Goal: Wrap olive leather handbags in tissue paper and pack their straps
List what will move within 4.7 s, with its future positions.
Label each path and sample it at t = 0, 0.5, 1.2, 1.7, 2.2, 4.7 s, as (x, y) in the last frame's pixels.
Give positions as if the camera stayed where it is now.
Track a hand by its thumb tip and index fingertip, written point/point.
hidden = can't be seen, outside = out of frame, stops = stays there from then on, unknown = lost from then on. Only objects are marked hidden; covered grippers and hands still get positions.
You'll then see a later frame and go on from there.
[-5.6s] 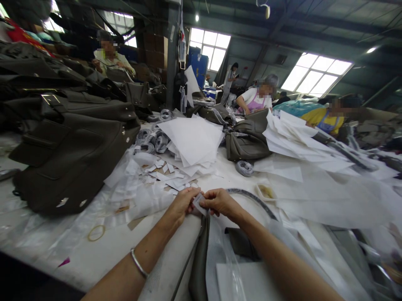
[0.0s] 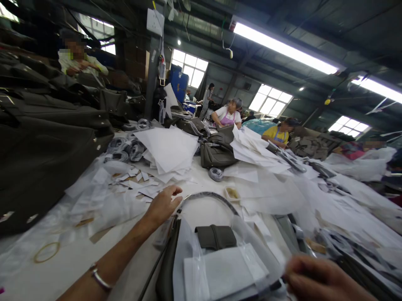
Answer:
olive handbag wrapped in tissue: (219, 261) (214, 240) (215, 244) (213, 245) (209, 241) (214, 253)
coiled strap in plastic wrap: (215, 174) (215, 174) (215, 204) (202, 211) (202, 210) hidden
left hand: (181, 197)/(182, 194) (185, 205)/(191, 195) (188, 204)/(195, 200) (186, 203)/(194, 196) (199, 206)/(196, 197) (188, 179)/(187, 180)
right hand: (263, 243)/(262, 252) (217, 173)/(218, 172) (215, 195)/(209, 192) (203, 203)/(198, 199) (205, 202)/(201, 198) unknown

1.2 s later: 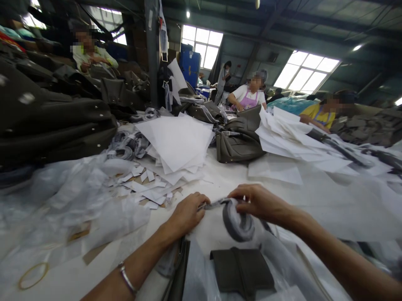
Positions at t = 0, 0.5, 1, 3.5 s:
olive handbag wrapped in tissue: (239, 276) (237, 277) (230, 268) (240, 294)
coiled strap in plastic wrap: (238, 221) (219, 222) (219, 223) hidden
left hand: (200, 212)/(210, 205) (198, 210)/(209, 201) (214, 216)/(211, 203) (198, 183)/(198, 183)
right hand: (237, 203)/(228, 198) (221, 210)/(213, 203) (223, 208)/(217, 203) unknown

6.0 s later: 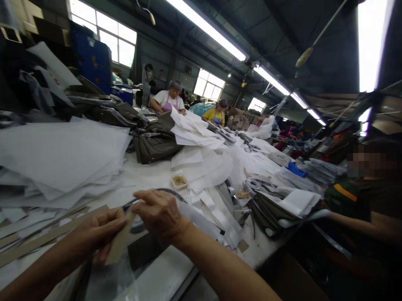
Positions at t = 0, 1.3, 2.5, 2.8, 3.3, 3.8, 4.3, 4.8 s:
olive handbag wrapped in tissue: (157, 268) (155, 263) (145, 266) (142, 267) (144, 265) (148, 262) (150, 259) (147, 262)
coiled strap in plastic wrap: hidden (132, 220) (119, 223) (114, 217) (128, 211) (128, 209) stops
cardboard strip: (121, 237) (144, 217) (132, 235) (137, 221) (134, 197) (136, 194) (137, 198) (131, 200)
left hand: (129, 215)/(119, 228) (132, 208)/(134, 202) (129, 201)/(123, 209) (122, 203)/(119, 207) (126, 199)/(128, 201) (138, 207)/(131, 206) (135, 210)/(132, 203) (133, 207)/(130, 207)
right hand: (138, 209)/(135, 211) (143, 217)/(141, 217) (126, 212)/(112, 212) (128, 216)/(113, 215) (132, 204)/(134, 205) (136, 204)/(142, 196) (136, 204)/(135, 205) (134, 202)/(122, 195)

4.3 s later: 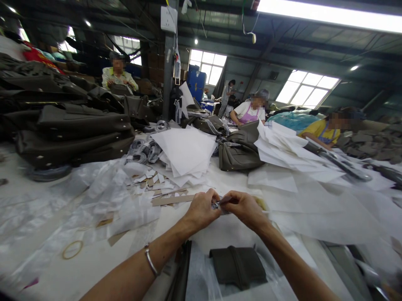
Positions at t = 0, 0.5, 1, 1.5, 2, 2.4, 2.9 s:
coiled strap in plastic wrap: (217, 206) (218, 206) (219, 206) (220, 207) (218, 210) (217, 212) (216, 214)
cardboard strip: (224, 201) (219, 200) (216, 200) (218, 198) (218, 201) (217, 209) (217, 211)
right hand: (223, 206)/(222, 206) (224, 203)/(216, 193) (221, 201)/(221, 205) (224, 197)/(221, 199) (219, 203)/(217, 198) (218, 199)/(216, 203) (222, 203)/(215, 206)

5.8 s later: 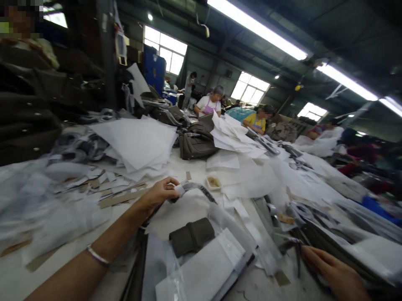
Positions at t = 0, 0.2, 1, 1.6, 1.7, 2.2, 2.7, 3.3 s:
olive handbag wrapped in tissue: (196, 255) (195, 254) (191, 252) (191, 248) (193, 247) (194, 251) (191, 256) (187, 240)
coiled strap in plastic wrap: (184, 190) (184, 190) (187, 190) (173, 201) (173, 201) (172, 197) (172, 195) (184, 187)
left hand: (181, 194)/(179, 187) (180, 197)/(180, 187) (183, 197)/(180, 188) (176, 198)/(180, 182) (176, 197)/(178, 180) (170, 187)/(170, 180) (169, 191)/(170, 183) (180, 183)/(181, 174)

